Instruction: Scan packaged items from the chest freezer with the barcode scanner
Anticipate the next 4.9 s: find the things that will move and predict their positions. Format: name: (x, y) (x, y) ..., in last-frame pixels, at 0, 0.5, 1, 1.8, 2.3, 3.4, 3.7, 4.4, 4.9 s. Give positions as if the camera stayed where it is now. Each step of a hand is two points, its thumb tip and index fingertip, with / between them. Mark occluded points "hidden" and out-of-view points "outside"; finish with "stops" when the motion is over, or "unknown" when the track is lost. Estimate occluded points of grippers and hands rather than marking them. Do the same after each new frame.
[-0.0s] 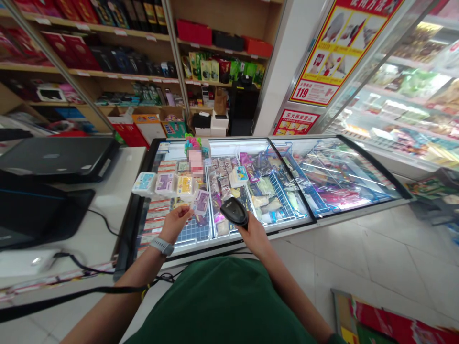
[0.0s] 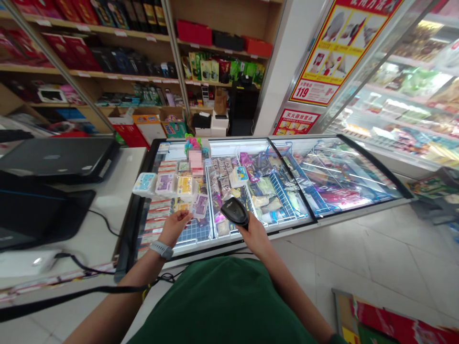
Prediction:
black barcode scanner: (235, 212) (234, 212) (235, 212) (239, 211) (250, 209) (264, 216) (259, 214) (235, 213) (229, 216)
clear box with purple label: (201, 205) (183, 213) (184, 209) (190, 204) hidden hidden hidden hidden hidden
clear box with blue label: (240, 175) (240, 175) (240, 175) (240, 175) (240, 175) (239, 174) (228, 176) (207, 191) (202, 197)
left hand: (195, 213)/(191, 215) (181, 219)/(177, 224) (195, 214)/(179, 210) (201, 209)/(181, 206) (216, 198)/(206, 194) (238, 183)/(242, 181) (229, 181)/(230, 180) (203, 200)/(198, 201) (198, 206)/(193, 207)
right hand: (239, 225)/(240, 217) (238, 225)/(239, 218) (238, 225)/(240, 218) (242, 223)/(244, 218) (251, 220)/(253, 216) (264, 228)/(266, 223) (258, 227)/(261, 221) (238, 227)/(240, 219) (233, 229)/(234, 221)

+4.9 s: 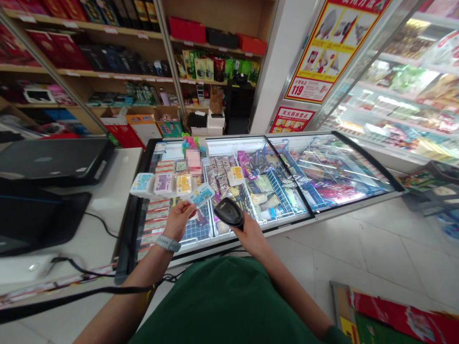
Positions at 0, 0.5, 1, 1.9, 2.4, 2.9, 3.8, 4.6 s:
black barcode scanner: (229, 213) (232, 212) (233, 212) (252, 214) (263, 218) (261, 215) (234, 212) (233, 211)
clear box with blue label: (202, 196) (188, 213) (187, 210) (193, 214) (193, 214) (193, 214) (193, 214) hidden
clear box with yellow label: (236, 175) (236, 175) (236, 175) (236, 175) (235, 174) (233, 173) (205, 191) (191, 205)
left hand: (198, 205)/(193, 206) (187, 223)/(183, 223) (190, 219)/(187, 223) (234, 185)/(224, 175) unknown
right hand: (234, 226)/(235, 218) (235, 225)/(237, 217) (237, 226)/(238, 219) (253, 227)/(255, 219) (262, 232)/(264, 223) (260, 228)/(263, 220) (238, 225)/(239, 217) (238, 225)/(239, 217)

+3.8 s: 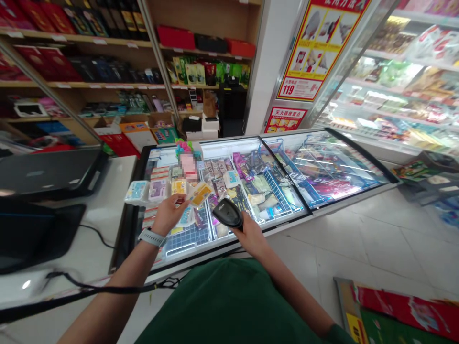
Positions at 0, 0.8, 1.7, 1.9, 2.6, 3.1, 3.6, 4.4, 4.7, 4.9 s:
black barcode scanner: (229, 214) (228, 213) (229, 211) (237, 201) (261, 213) (262, 214) (240, 200) (206, 212) stops
clear box with yellow label: (200, 195) (187, 210) (186, 212) (185, 212) hidden hidden hidden (185, 219) stops
clear box with blue label: (232, 179) (232, 179) (232, 179) (232, 179) (232, 179) (230, 178) (213, 188) (187, 199) stops
left hand: (191, 200)/(187, 200) (183, 220)/(180, 221) unknown
right hand: (233, 227)/(235, 219) (234, 227)/(234, 219) (234, 223)/(236, 217) (240, 216)/(242, 210) (260, 225)/(263, 219) (261, 226)/(264, 219) (242, 214)/(244, 208) (216, 223)/(214, 215) stops

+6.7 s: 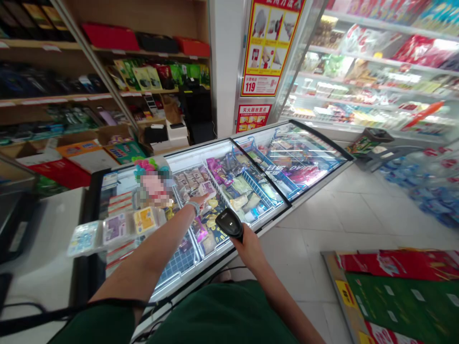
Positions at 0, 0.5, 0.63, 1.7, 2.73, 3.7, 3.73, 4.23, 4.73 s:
black barcode scanner: (230, 224) (229, 223) (224, 222) (207, 222) (197, 228) (227, 220) (228, 220) (236, 223) (225, 221)
clear box with purple label: (207, 189) (199, 192) (197, 193) (174, 202) (154, 247) hidden hidden hidden hidden
clear box with red label: hidden hidden (207, 191) (207, 191) (207, 191) (207, 191) (207, 191) (202, 193) (198, 196)
right hand: (234, 237)/(235, 231) (233, 236)/(233, 229) (229, 235)/(230, 228) (214, 235)/(215, 227) (206, 240)/(205, 232) (231, 233)/(232, 227) (232, 234)/(233, 227) (238, 236)/(239, 228) (229, 233)/(230, 227)

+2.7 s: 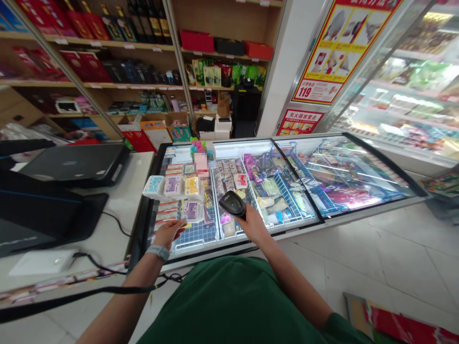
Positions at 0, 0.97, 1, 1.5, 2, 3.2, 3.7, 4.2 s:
black barcode scanner: (233, 204) (259, 208) (260, 208) (266, 214) (257, 208) (237, 206) stops
clear box with red label: (241, 181) (241, 181) (241, 181) (237, 181) (233, 182) (212, 188) stops
right hand: (238, 217)/(239, 210) (260, 220)/(262, 215) (261, 221)/(263, 216) (266, 226)/(268, 219) (258, 220)/(260, 215) (241, 220)/(243, 213) stops

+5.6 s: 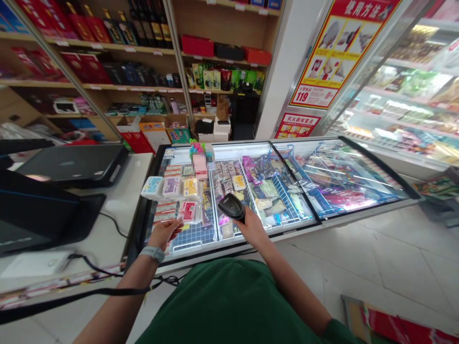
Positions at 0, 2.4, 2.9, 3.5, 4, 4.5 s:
black barcode scanner: (232, 207) (260, 215) (248, 209) (237, 209) (232, 211) (229, 211)
clear box with yellow label: (239, 182) hidden (224, 184) (201, 187) stops
right hand: (236, 220)/(238, 213) (261, 227)/(263, 221) (252, 221)/(253, 216) (241, 222)/(242, 214) (237, 224)/(239, 218) (235, 225)/(236, 218)

